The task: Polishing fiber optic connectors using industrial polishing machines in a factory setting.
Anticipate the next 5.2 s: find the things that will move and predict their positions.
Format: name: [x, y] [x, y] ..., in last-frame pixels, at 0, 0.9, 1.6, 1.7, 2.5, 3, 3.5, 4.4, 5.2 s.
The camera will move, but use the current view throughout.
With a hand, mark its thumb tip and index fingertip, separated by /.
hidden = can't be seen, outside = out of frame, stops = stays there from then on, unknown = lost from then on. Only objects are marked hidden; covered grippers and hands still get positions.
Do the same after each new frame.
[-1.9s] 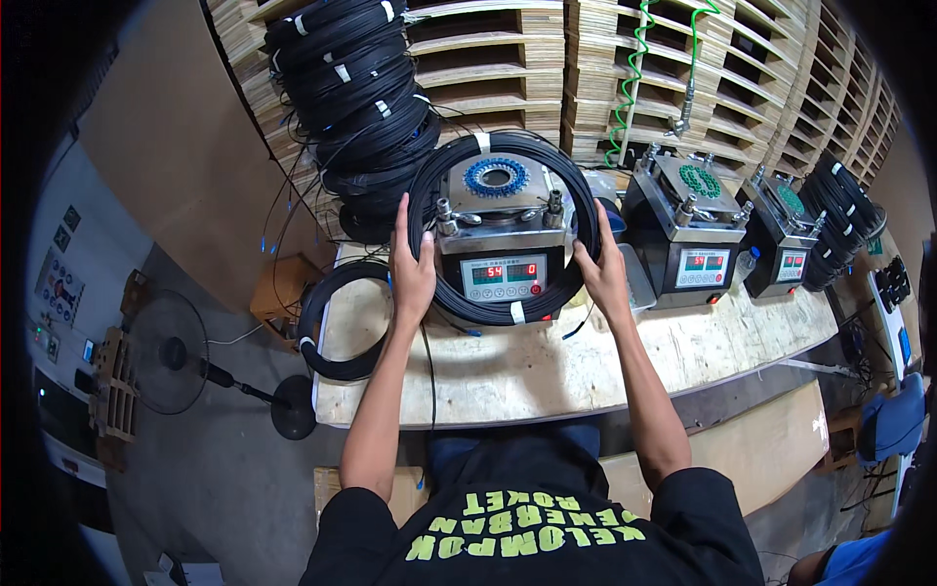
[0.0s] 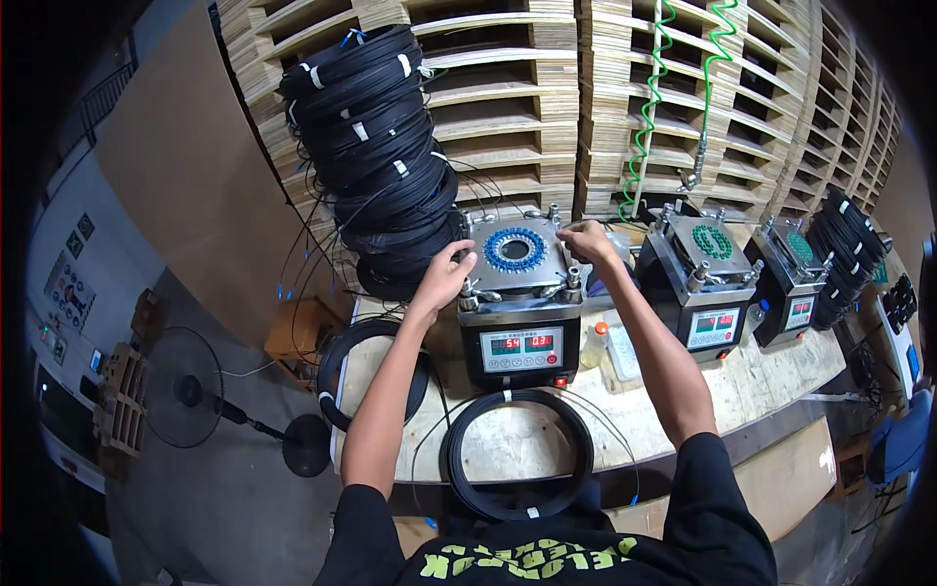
square metal polishing fixture with blue ring: [514, 251] [485, 214] [466, 208] [453, 206] [461, 207] [447, 208] [435, 213] [459, 206] [459, 204]
metal spray gun on green hose: [693, 179] [693, 179] [693, 179] [693, 179] [693, 179] [693, 179] [677, 171] [541, 213] [532, 230]
left hand: [472, 255]/[473, 246] [473, 249]/[463, 229] [458, 243]/[440, 262] [449, 242]/[429, 262] [456, 236]/[418, 223] [441, 253]/[428, 226] [430, 262]/[417, 231] [450, 247]/[433, 234] [451, 244]/[434, 230]
right hand: [547, 231]/[562, 248] [522, 173]/[523, 184] [509, 181]/[511, 187] [523, 197]/[524, 200] [559, 240]/[550, 234] [705, 185]/[703, 179] [675, 166]/[688, 162] [544, 214]/[551, 193] [552, 219]/[557, 207]

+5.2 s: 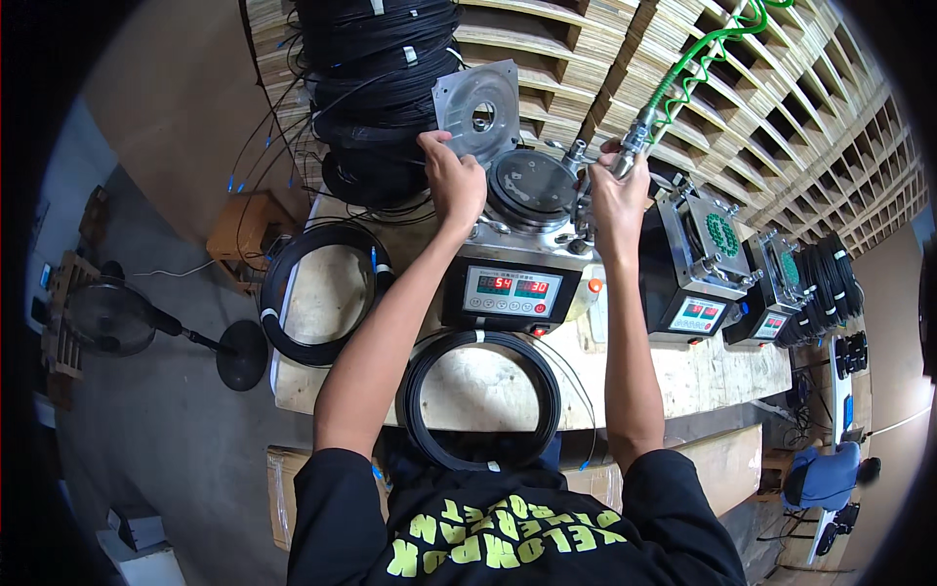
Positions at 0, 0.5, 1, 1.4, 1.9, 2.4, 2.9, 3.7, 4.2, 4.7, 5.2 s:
metal spray gun on green hose: [603, 179] [609, 173] [566, 132] [586, 140] [667, 185] [675, 198] [679, 206] [656, 200] [632, 193] [614, 194] [665, 206]
dark round polishing film: [533, 180] [533, 180] [533, 180] [533, 180] [533, 180] [553, 183] [549, 188] [542, 183] [528, 139] [526, 132] [542, 185]
left hand: [458, 158]/[442, 138] [454, 163]/[437, 134] [457, 160]/[433, 132] [462, 160]/[453, 131] [515, 178]/[526, 163] [521, 215]/[559, 202] [512, 204]/[525, 187] [525, 184]/[547, 170] [509, 165]/[520, 132] [506, 167]/[520, 136] [514, 198]/[543, 180]
right hand: [593, 164]/[603, 154] [594, 161]/[607, 152] [563, 119]/[583, 115] [579, 127]/[594, 124] [643, 167]/[652, 161] [646, 178]/[653, 169] [641, 192]/[647, 180] [622, 183]/[631, 175] [599, 180]/[605, 175] [584, 175]/[599, 167] [633, 187]/[643, 171]

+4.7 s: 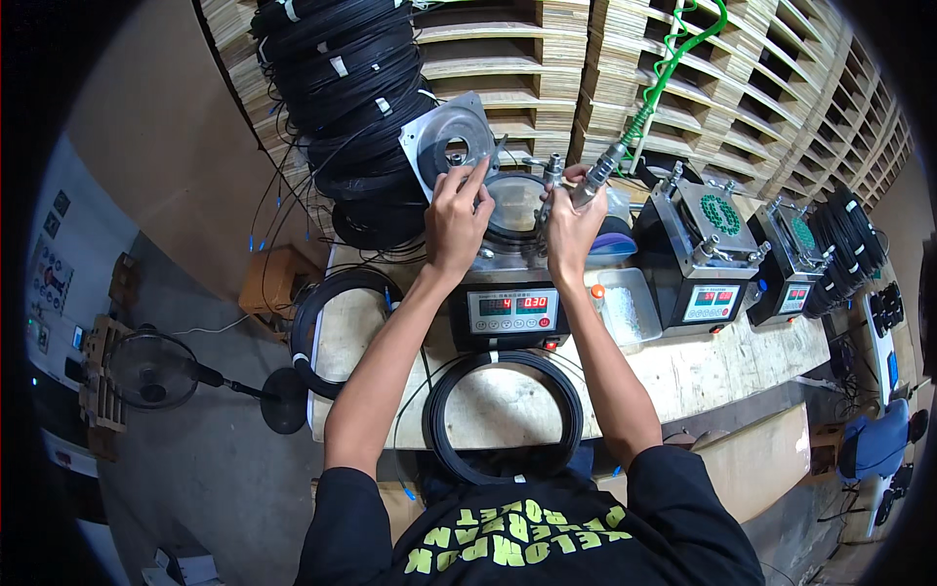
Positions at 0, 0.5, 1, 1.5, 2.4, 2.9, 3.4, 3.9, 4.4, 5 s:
metal spray gun on green hose: [568, 199] [616, 199] [627, 201] [684, 175] [704, 151] stops
dark round polishing film: [495, 155] [521, 203] [525, 200] [516, 204] stops
small clear bottle with orange cap: [597, 297] [597, 297] [597, 297] [597, 297] [597, 297] [597, 297] [617, 219] [554, 202] [503, 182] [541, 199]
left hand: [483, 193]/[488, 161] [497, 220]/[520, 198] [510, 230]/[527, 214] [504, 216]/[517, 209] [422, 187]/[408, 177] [435, 186]/[413, 173] [441, 190]/[419, 174] [447, 194]/[424, 174] stops
right hand: [557, 185]/[570, 173] [604, 185]/[612, 168] [617, 191]/[622, 174] [663, 165]/[661, 164] [679, 209]/[669, 185] [586, 321]/[603, 290] [603, 234]/[623, 203] [579, 211]/[546, 183] [532, 182]/[502, 164] [559, 214]/[539, 181]

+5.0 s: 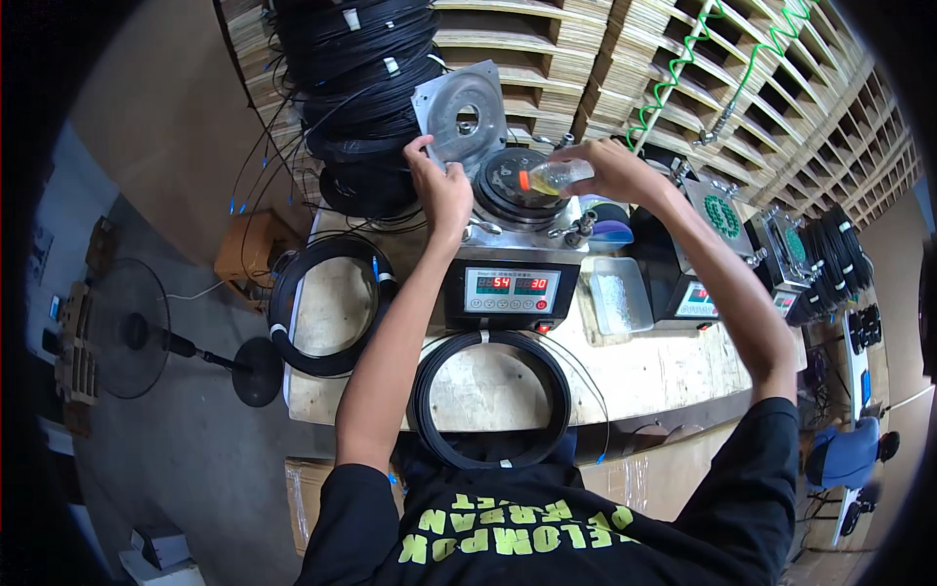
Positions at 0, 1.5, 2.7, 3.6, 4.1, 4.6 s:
square metal polishing fixture with blue ring: [463, 119] [459, 119] [520, 157] [518, 177] stops
small clear bottle with orange cap: [555, 177] [583, 295] stops
left hand: [449, 167]/[428, 140] [436, 174]/[436, 170] [468, 159]/[455, 134] [464, 150]/[441, 120] [463, 112]/[467, 117] [469, 221]/[438, 153]
right hand: [568, 195]/[550, 160] [496, 73]/[490, 68] [565, 164]/[564, 146] [556, 167]/[560, 152] [535, 126]/[535, 116] [577, 209]/[596, 166]

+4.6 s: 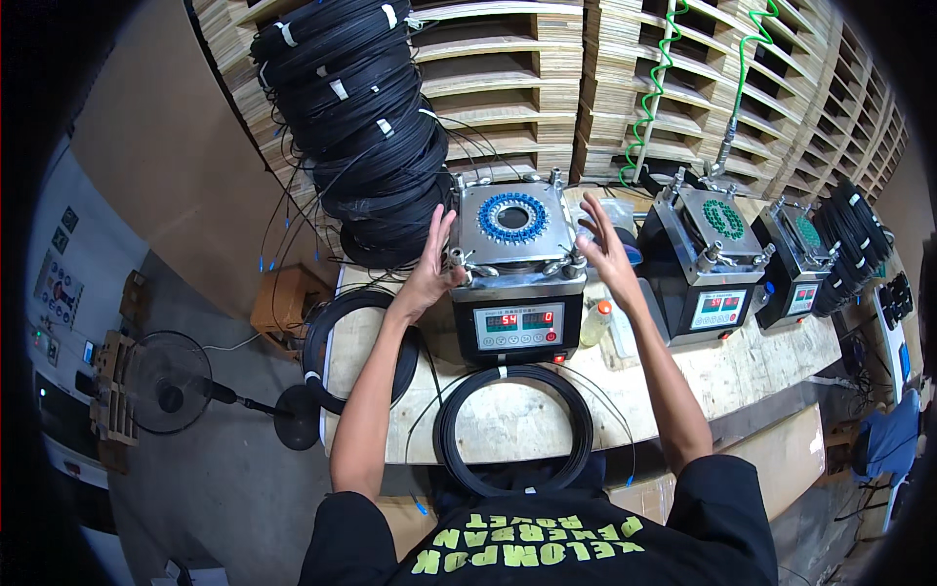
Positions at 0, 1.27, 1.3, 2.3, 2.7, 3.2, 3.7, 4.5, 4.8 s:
coiled black fiber cable with blue connectors: [515, 432] [513, 435] [512, 437] [520, 471] [516, 451] [516, 437] [542, 430] [541, 430] [527, 428]
left hand: [467, 269]/[436, 207] [436, 402]/[433, 383] [434, 404]/[430, 386] [494, 405]/[508, 399] [531, 391]/[512, 345] [538, 377]/[549, 360] [548, 407]/[558, 410] [553, 412]/[562, 407] [550, 403]/[560, 398]
right hand: [570, 242]/[586, 196] [592, 392]/[585, 374] [594, 395]/[584, 379] [554, 416]/[534, 405] [539, 378]/[522, 368] [529, 406]/[519, 397] [630, 327]/[625, 320] [630, 328]/[629, 323] [619, 332]/[617, 330]

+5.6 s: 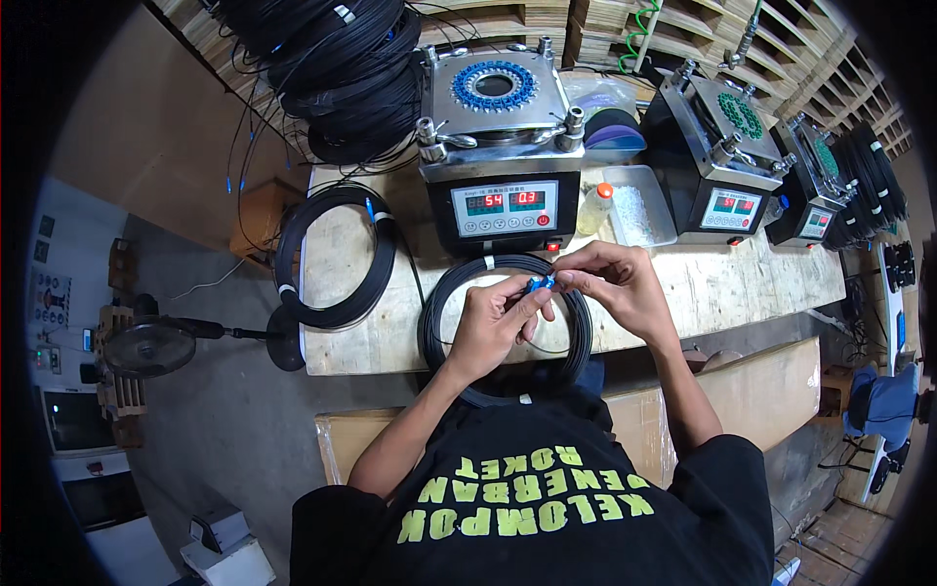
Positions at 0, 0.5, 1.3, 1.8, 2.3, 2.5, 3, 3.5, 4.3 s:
coiled black fiber cable with blue connectors: [505, 330] [509, 330] [526, 326] [527, 327] [505, 328] stops
left hand: [547, 291]/[549, 309] [545, 292]/[548, 307] [528, 302]/[538, 301] [530, 299]/[539, 295] [545, 295]/[528, 293] [542, 297]/[522, 295] [544, 298]/[524, 297] [541, 296]/[523, 296] [507, 329]/[502, 333]
right hand: [566, 278]/[558, 269] [565, 289]/[554, 272] [625, 224]/[624, 217] [632, 215]/[628, 208] [571, 268]/[557, 252] [563, 283]/[551, 268] [562, 288]/[549, 274] [551, 290]/[538, 278] [545, 377]/[541, 365]

